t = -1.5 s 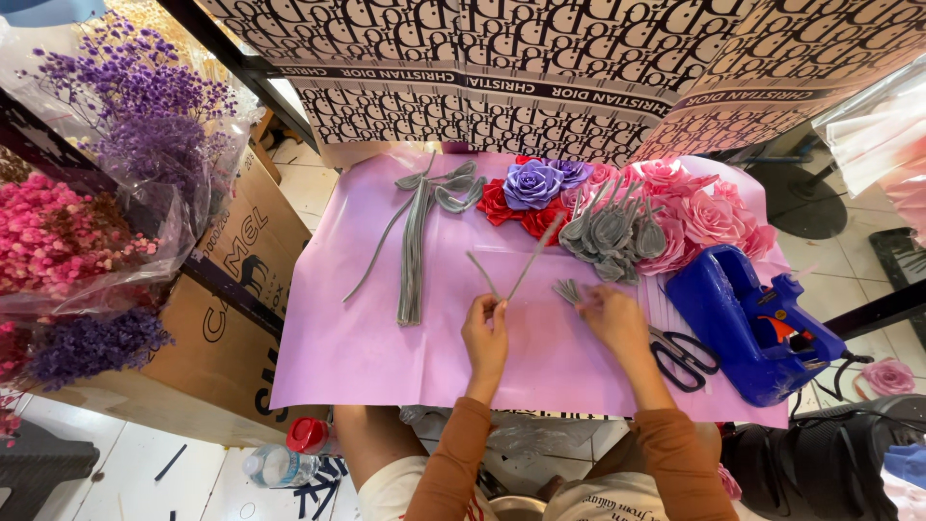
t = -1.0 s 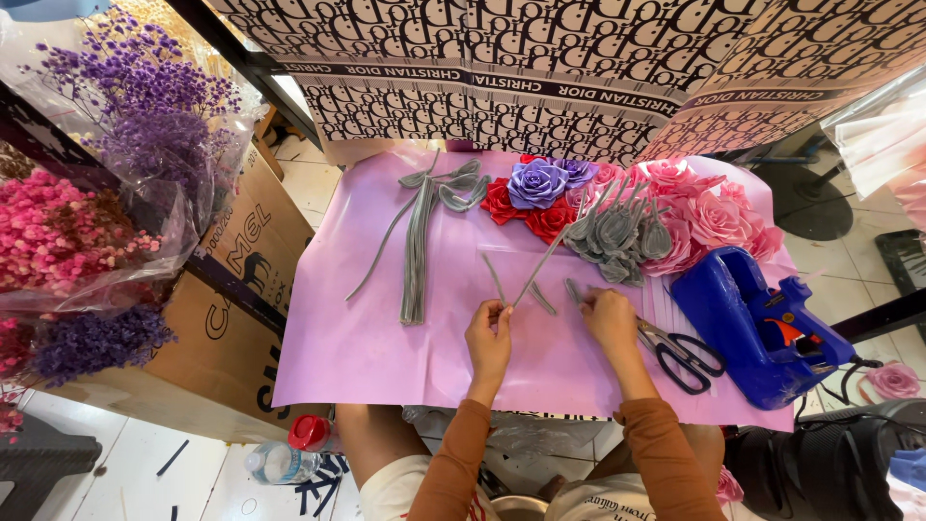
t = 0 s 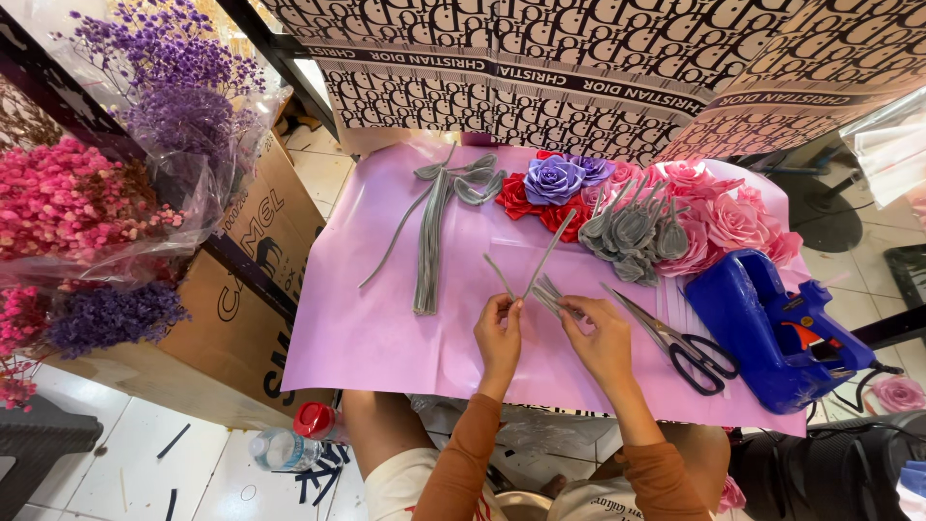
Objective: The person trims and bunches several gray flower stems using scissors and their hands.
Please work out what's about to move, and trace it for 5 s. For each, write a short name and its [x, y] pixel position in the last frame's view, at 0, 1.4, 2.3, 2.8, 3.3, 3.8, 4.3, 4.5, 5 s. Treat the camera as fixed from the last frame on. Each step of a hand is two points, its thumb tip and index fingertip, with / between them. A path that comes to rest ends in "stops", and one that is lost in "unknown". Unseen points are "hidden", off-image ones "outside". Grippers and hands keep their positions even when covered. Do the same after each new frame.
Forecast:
short gray pipe-cleaner pieces: [556, 301] [536, 275] [536, 277] [542, 287] [530, 284] hidden hidden hidden hidden
left hand: [519, 302]/[515, 300] [519, 302]/[520, 299] [524, 304]/[523, 300] [515, 301]/[514, 298] [520, 306]/[519, 298] [518, 305]/[516, 301] [521, 303]/[519, 299] [522, 304]/[517, 300] [519, 249]/[525, 270]
right hand: [562, 314]/[558, 303] [532, 293]/[535, 287] [536, 292]/[534, 288] [542, 299]/[541, 299] [530, 297]/[531, 295] [529, 321]/[530, 319] [525, 305]/[525, 304] [533, 312]/[524, 322] [550, 328]/[528, 347]

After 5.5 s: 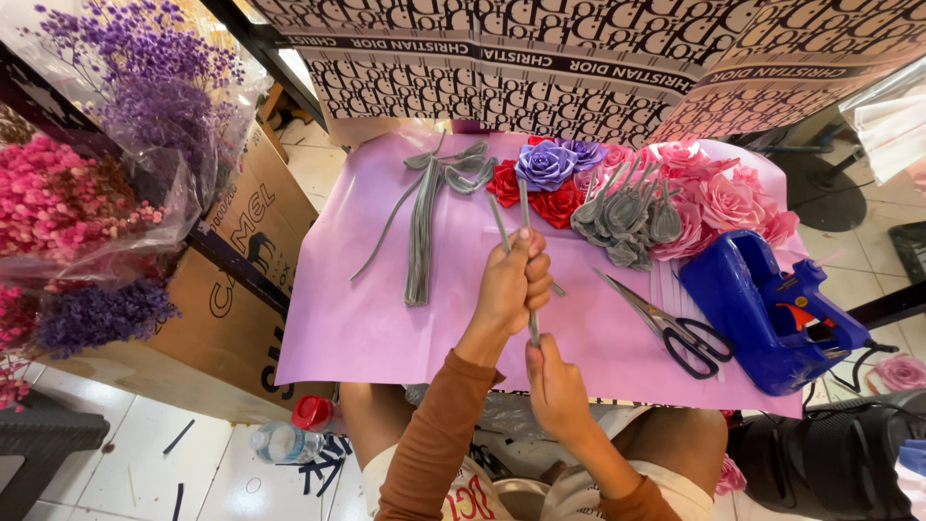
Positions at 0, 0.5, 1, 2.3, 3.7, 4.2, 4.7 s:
long gray pipe-cleaner stem bunch: [531, 304] [533, 312] [541, 306] [542, 320] stops
left hand: [525, 224]/[532, 256] [562, 228]/[563, 236] [549, 228]/[582, 270] [528, 305]/[552, 311] [550, 348]/[556, 350] [546, 343]/[546, 345] [554, 348]/[552, 342]
right hand: [532, 351]/[531, 360] [541, 366]/[539, 379] [546, 374]/[542, 387] [548, 385]/[531, 386] [566, 375]/[556, 373] [564, 384]/[567, 372] [566, 380]/[574, 374]

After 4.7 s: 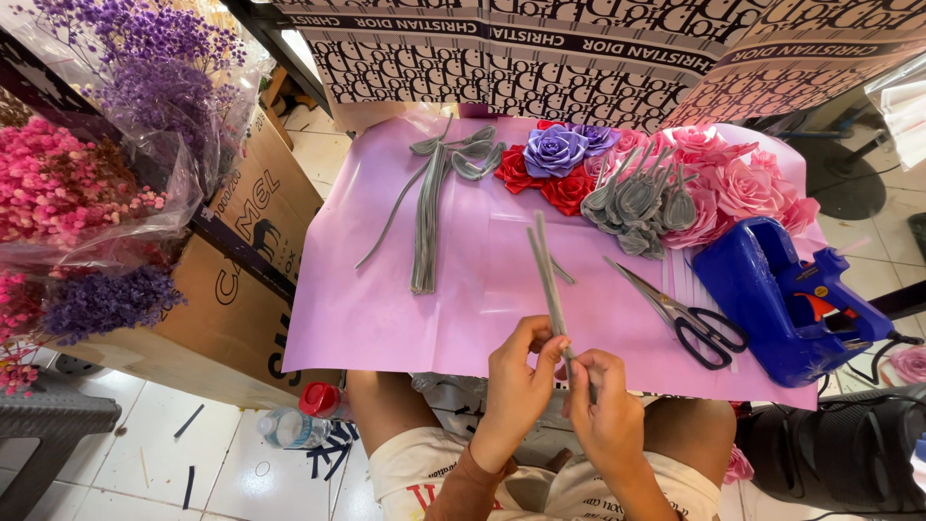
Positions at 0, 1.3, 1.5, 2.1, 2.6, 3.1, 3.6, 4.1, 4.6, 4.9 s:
long gray pipe-cleaner stem bunch: [557, 310] [546, 330] [548, 327] [552, 328] [562, 309] [561, 315] [566, 327] [563, 324] [548, 331] [550, 330]
left hand: [562, 339]/[561, 332] [534, 270]/[562, 277] [532, 273]/[560, 273] [532, 277]/[554, 265] [567, 337]/[564, 343] [563, 342]/[565, 360] [557, 339]/[556, 363] [552, 323]/[560, 333] [529, 268]/[561, 264] [529, 270]/[563, 263]
right hand: [574, 371]/[582, 365] [559, 392]/[560, 372] [558, 395]/[559, 374] [558, 395]/[560, 377] [581, 373]/[589, 368] [584, 373]/[590, 366] [590, 375]/[590, 368] [578, 378]/[579, 373] [566, 385]/[567, 382] [563, 389]/[566, 381]

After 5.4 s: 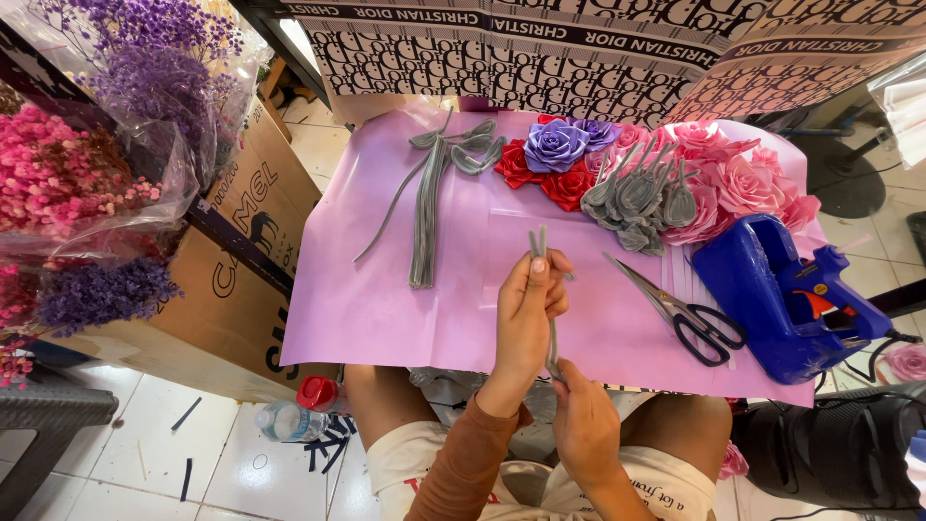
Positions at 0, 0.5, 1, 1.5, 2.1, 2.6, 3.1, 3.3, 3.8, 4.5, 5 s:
long gray pipe-cleaner stem bunch: [551, 327] [550, 325] [562, 328] [560, 329] [560, 338] [556, 334] [541, 331] [540, 322] [562, 298] [561, 301] [530, 316]
left hand: [542, 257]/[571, 271] [543, 250]/[560, 274] [558, 260]/[566, 288] [560, 261]/[588, 269] [560, 266]/[591, 268] [556, 267]/[580, 284] [526, 259]/[541, 277] [519, 255]/[538, 264] [562, 325]/[576, 329] [537, 343]/[541, 355] [512, 323]/[522, 326]
right hand: [559, 385]/[562, 363] [552, 377]/[556, 363] [573, 347]/[579, 377] [561, 378]/[541, 382] [556, 383]/[550, 411] [555, 386]/[555, 412] [549, 373]/[543, 403] [553, 367]/[547, 399] [578, 321]/[570, 304] [550, 314]/[537, 311] [546, 310]/[536, 311]

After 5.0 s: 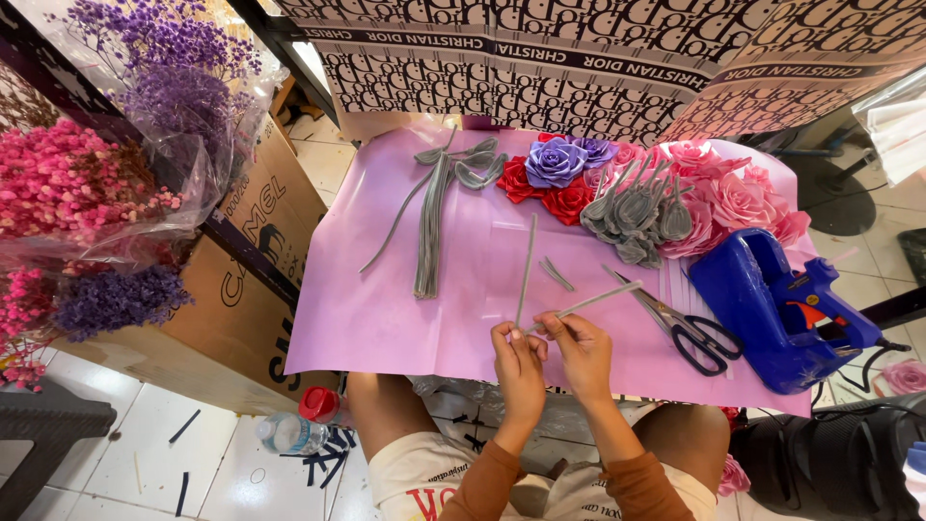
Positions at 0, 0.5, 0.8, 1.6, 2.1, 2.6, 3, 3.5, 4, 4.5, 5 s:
long gray pipe-cleaner stem bunch: [532, 324] [517, 268] [520, 277] [539, 266] [561, 269] [543, 273] [572, 284] [636, 307] [598, 288] [548, 270] [540, 263]
left hand: [515, 331]/[525, 334] [509, 282]/[511, 277] [519, 288]/[515, 285] [527, 287]/[525, 283] [544, 291]/[539, 285] [536, 288]/[537, 282] [568, 299]/[567, 292] [631, 324]/[628, 317] [594, 302]/[591, 297] [550, 282]/[544, 287] [540, 237]/[545, 253]
right hand: [548, 318]/[538, 320] [569, 285]/[569, 280] [566, 287]/[568, 286] [573, 271]/[576, 269] [564, 277]/[565, 269] [539, 286]/[536, 263] [573, 302]/[592, 284] [636, 328]/[632, 318] [598, 309]/[601, 301] [555, 289]/[553, 280] [553, 284]/[551, 282]

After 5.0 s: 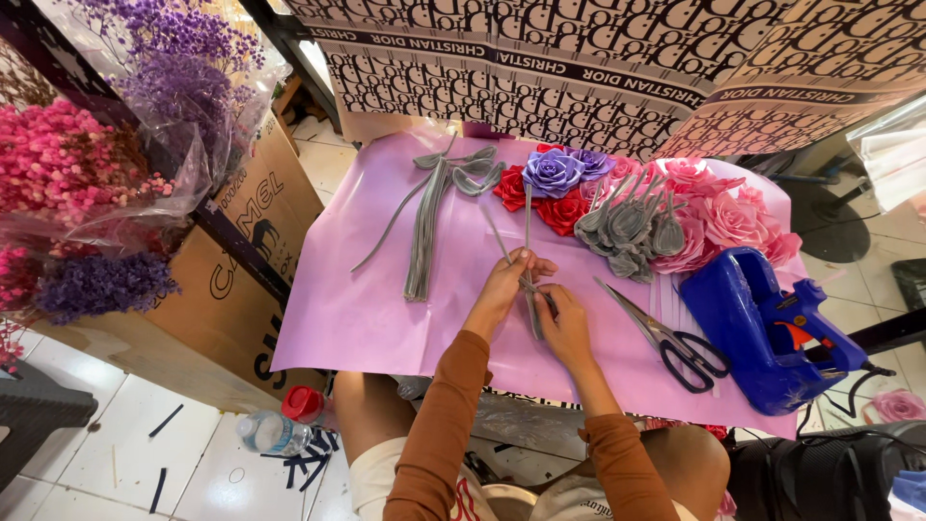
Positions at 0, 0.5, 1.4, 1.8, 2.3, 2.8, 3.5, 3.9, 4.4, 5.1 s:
long gray pipe-cleaner stem bunch: [525, 275] [507, 257] [532, 290] [527, 291] [549, 285] [558, 285] [556, 279] [547, 271] [559, 256] [599, 266]
left hand: [527, 249]/[532, 265] [502, 229]/[508, 243] [532, 221]/[538, 238] [539, 191]/[534, 203] [551, 203]/[570, 192] [564, 205]/[584, 235] [560, 205]/[571, 229] [549, 198]/[558, 220] [557, 282]/[568, 304] [558, 306]/[569, 322]
right hand: [537, 296]/[535, 294] [526, 299]/[525, 305] [545, 319]/[531, 344] [542, 342]/[526, 367] [568, 338]/[549, 362] [557, 345]/[544, 370] [554, 314]/[542, 337] [548, 322]/[546, 361] [550, 309]/[546, 311] [561, 291]/[563, 284]

